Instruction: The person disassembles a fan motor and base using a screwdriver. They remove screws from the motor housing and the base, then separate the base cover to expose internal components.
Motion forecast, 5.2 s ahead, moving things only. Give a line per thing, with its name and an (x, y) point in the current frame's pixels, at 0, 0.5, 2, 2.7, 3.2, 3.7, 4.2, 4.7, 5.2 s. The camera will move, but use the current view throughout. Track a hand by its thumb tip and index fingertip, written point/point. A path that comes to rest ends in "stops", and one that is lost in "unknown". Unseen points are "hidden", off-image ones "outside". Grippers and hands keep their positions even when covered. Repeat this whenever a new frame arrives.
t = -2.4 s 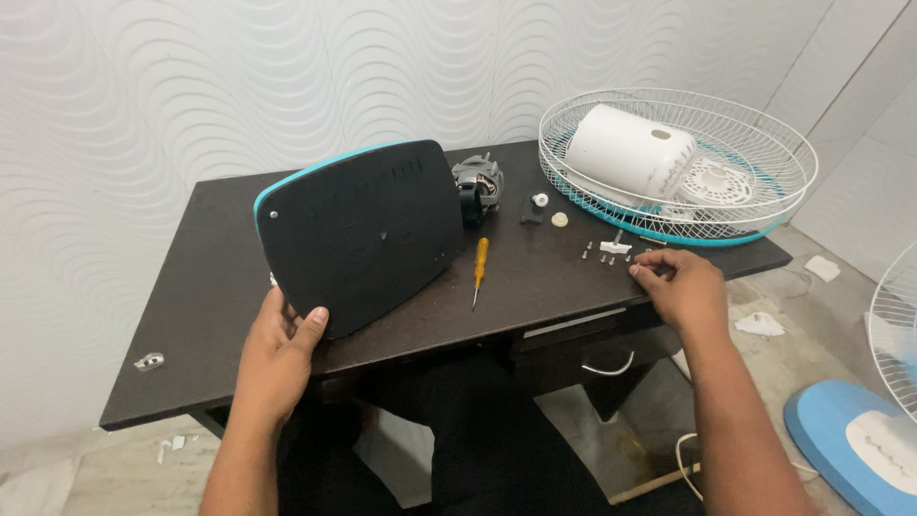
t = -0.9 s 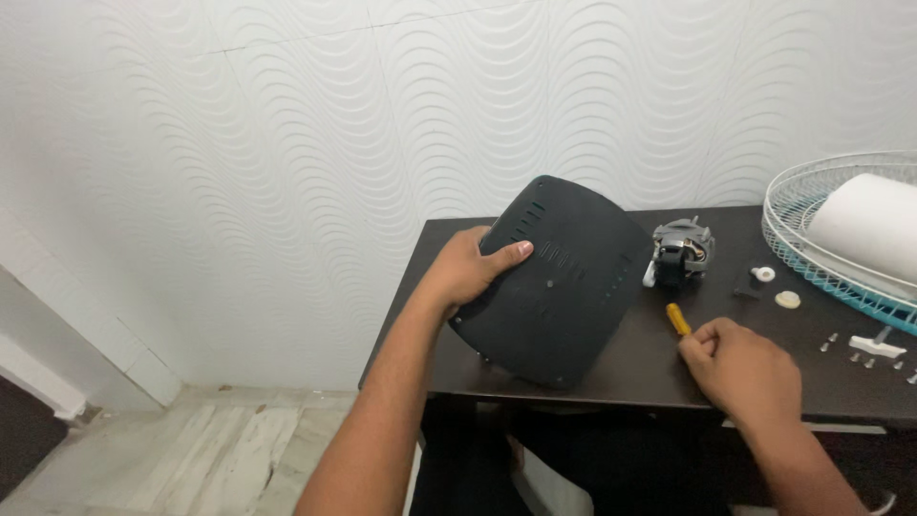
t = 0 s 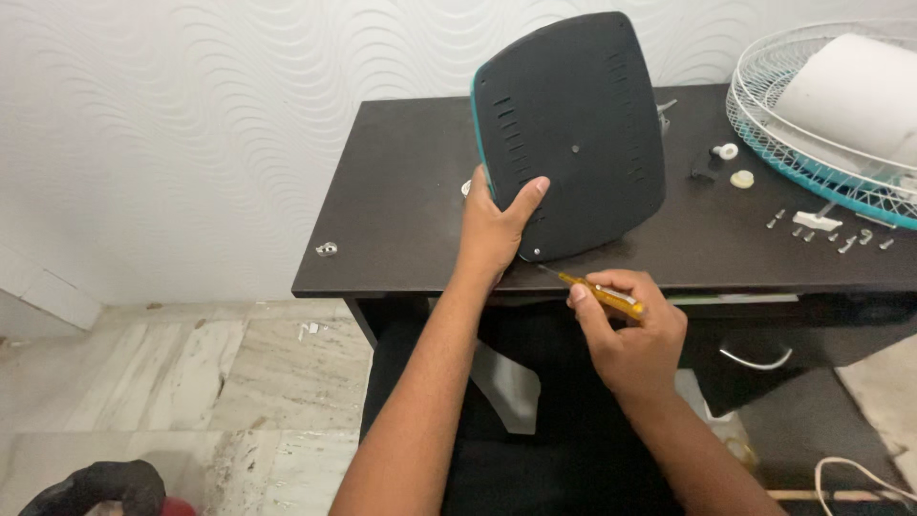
black fan base cover: (572, 140) (582, 153) (571, 151) (566, 155) (561, 152) (565, 158) (567, 160) (569, 158) (575, 153)
yellow-handled screwdriver: (595, 291) (588, 298) (584, 284) (578, 281) (563, 285) (549, 307) (563, 307) (575, 301) (580, 291)
small silver screw: (537, 252) (538, 259) (533, 261) (527, 264) (524, 264) (522, 266) (527, 269) (527, 270) (531, 260)
left hand: (542, 184)/(519, 164) (553, 201)/(536, 179) (543, 201)/(526, 178) (541, 204)/(523, 181) (538, 203)/(521, 182) (540, 204)/(523, 180) (542, 206)/(524, 184) (544, 205)/(526, 183) (529, 275)/(537, 237)
right hand: (581, 285)/(592, 277) (575, 290)/(581, 283) (573, 277)/(582, 277) (558, 269)/(581, 277) (556, 292)/(569, 282) (539, 314)/(543, 298) (542, 301)/(558, 298) (553, 287)/(564, 264) (569, 296)/(570, 283)

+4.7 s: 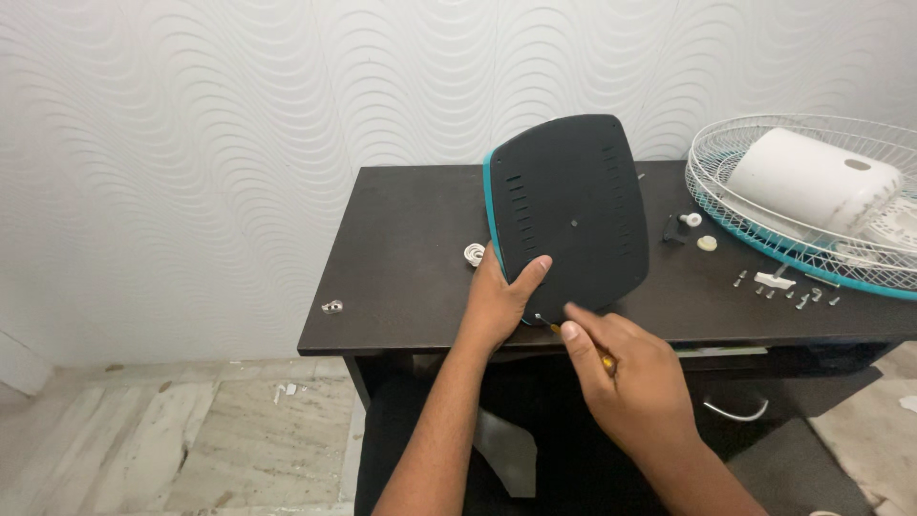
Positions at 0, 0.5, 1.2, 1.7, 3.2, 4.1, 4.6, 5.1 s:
yellow-handled screwdriver: (585, 345) (587, 336) (578, 333) (571, 341) (569, 345) (571, 352) stops
left hand: (547, 258)/(528, 238) (534, 322)/(542, 287) (537, 312)/(528, 302) (535, 315)/(533, 299) (537, 306)/(532, 291) (536, 315)/(533, 302) stops
right hand: (563, 332)/(570, 312) (577, 341)/(576, 329) (562, 339)/(571, 325) (553, 339)/(556, 331) (557, 344)/(566, 334) (566, 365)/(601, 327) (569, 372)/(570, 342) (571, 371)/(567, 348)

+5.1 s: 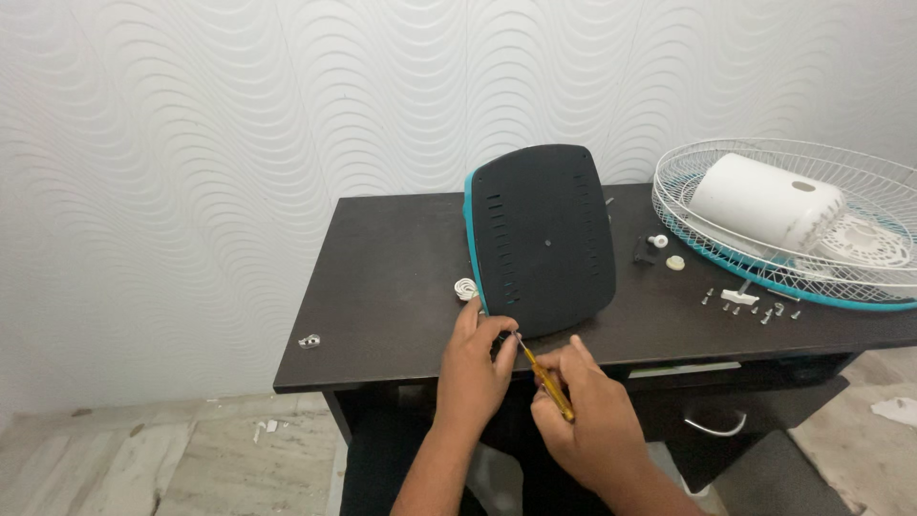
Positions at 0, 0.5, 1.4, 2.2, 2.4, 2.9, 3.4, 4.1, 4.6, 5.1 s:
black fan base cover: (545, 239) (545, 239) (545, 239) (545, 239) (545, 239) (545, 239) (545, 239) (545, 239) (545, 239) (516, 239)
yellow-handled screwdriver: (547, 381) (551, 382) (621, 293) (609, 284) stops
small silver screw: (519, 335) (517, 337) (500, 323) (594, 374) (621, 394) (631, 415) (795, 321) (791, 323) hidden hidden
left hand: (515, 337)/(510, 324) (516, 339)/(510, 326) (505, 325)/(495, 325) (588, 376)/(596, 365) (605, 398)/(611, 386) (610, 412)/(606, 383) (470, 286)/(447, 263) (455, 278)/(453, 275) (448, 282)/(456, 285) (442, 279)/(443, 277)
right hand: (548, 393)/(543, 370) (547, 390)/(534, 368) (608, 289)/(610, 270) (607, 391)/(608, 372) (628, 412)/(637, 392) (643, 422)/(649, 410) (803, 325)/(810, 320) (797, 331)/(806, 317) (624, 265)/(629, 257) (583, 241)/(586, 252)

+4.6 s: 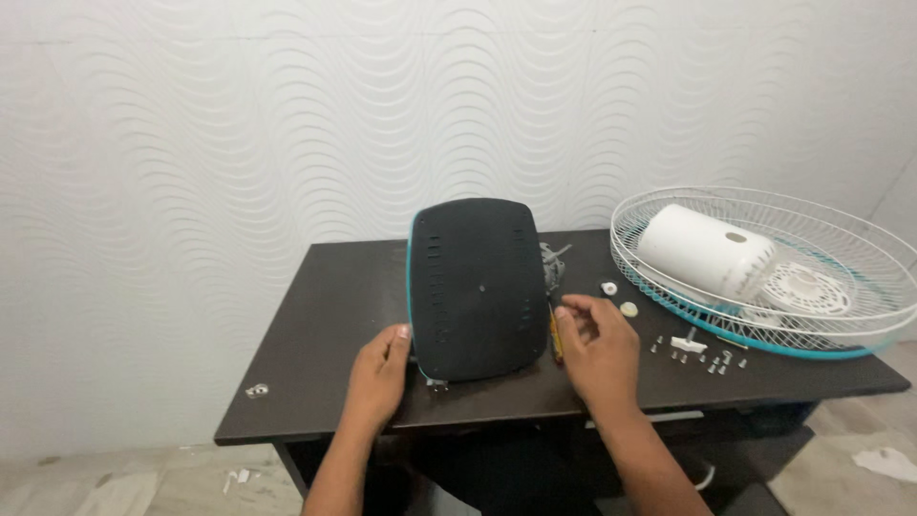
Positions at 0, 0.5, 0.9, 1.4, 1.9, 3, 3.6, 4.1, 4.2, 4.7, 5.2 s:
black fan base cover: (479, 288) (462, 290) (448, 293) (448, 288) (445, 286) (453, 397) (428, 380) (391, 351) (414, 352) (868, 315) (898, 264)
left hand: (401, 332)/(413, 333) (394, 329)/(398, 326) (378, 334)/(380, 305) (378, 332)/(378, 302) (372, 328)/(382, 312) (330, 334)/(391, 346) (338, 367)/(358, 369) (315, 362)/(342, 364) (340, 364)/(359, 383) (345, 331)/(350, 331) (361, 323)/(355, 331)
right hand: (563, 313)/(569, 305) (530, 289)/(535, 299) (511, 302)/(520, 299) (508, 313)/(518, 297) (505, 319)/(516, 291) (481, 345)/(485, 303) (496, 313)/(517, 282) (485, 371)/(509, 320) (496, 408)/(510, 354) (824, 444)/(869, 414) outside

